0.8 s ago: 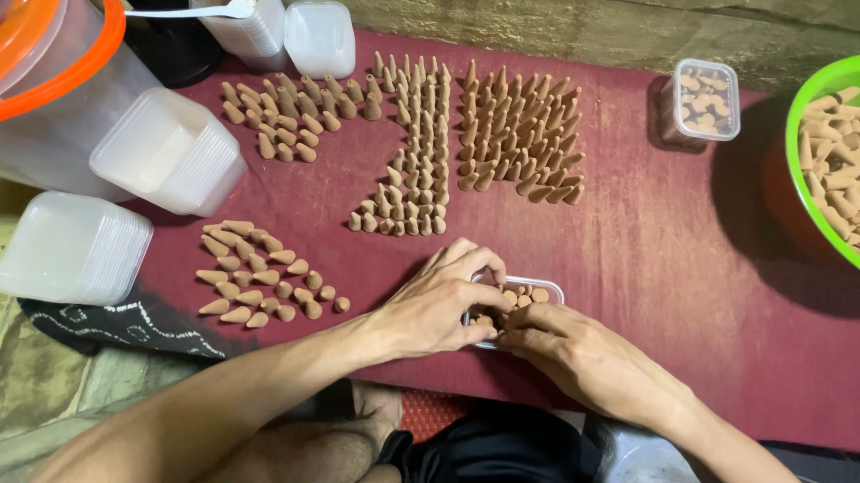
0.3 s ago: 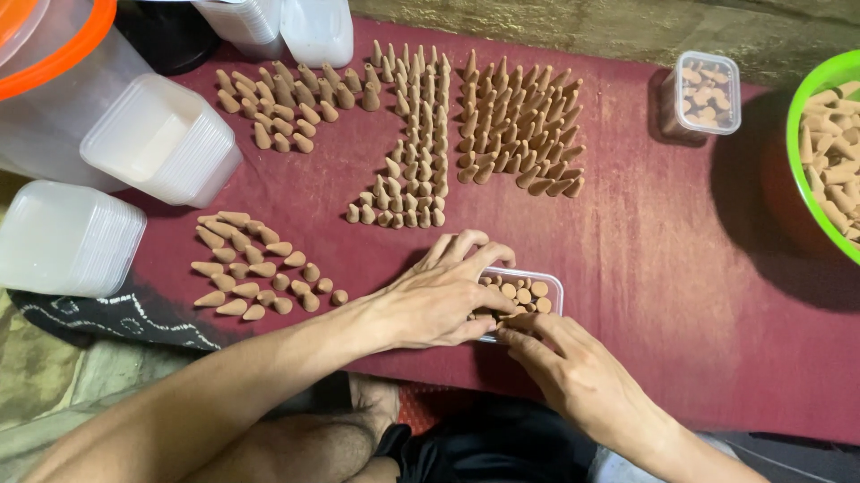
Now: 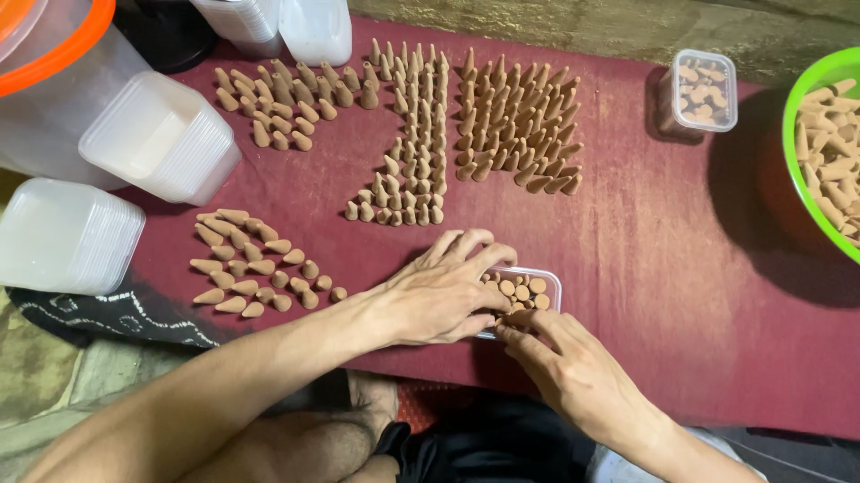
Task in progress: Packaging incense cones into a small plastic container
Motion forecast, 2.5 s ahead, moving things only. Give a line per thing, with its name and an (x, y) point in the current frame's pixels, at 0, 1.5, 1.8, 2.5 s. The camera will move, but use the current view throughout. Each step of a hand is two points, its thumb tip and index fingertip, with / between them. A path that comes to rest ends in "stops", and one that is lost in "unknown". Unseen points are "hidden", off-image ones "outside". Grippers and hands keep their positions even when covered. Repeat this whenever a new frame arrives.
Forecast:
brown incense cone: (508, 318) hidden (504, 307) (489, 308)
left hand: (490, 324)/(500, 310) (483, 315)/(493, 301) (481, 314)/(495, 300) (486, 308)/(508, 301)
right hand: (508, 354)/(492, 325) (501, 336)/(482, 326) (512, 336)/(469, 321) (487, 343)/(466, 322)

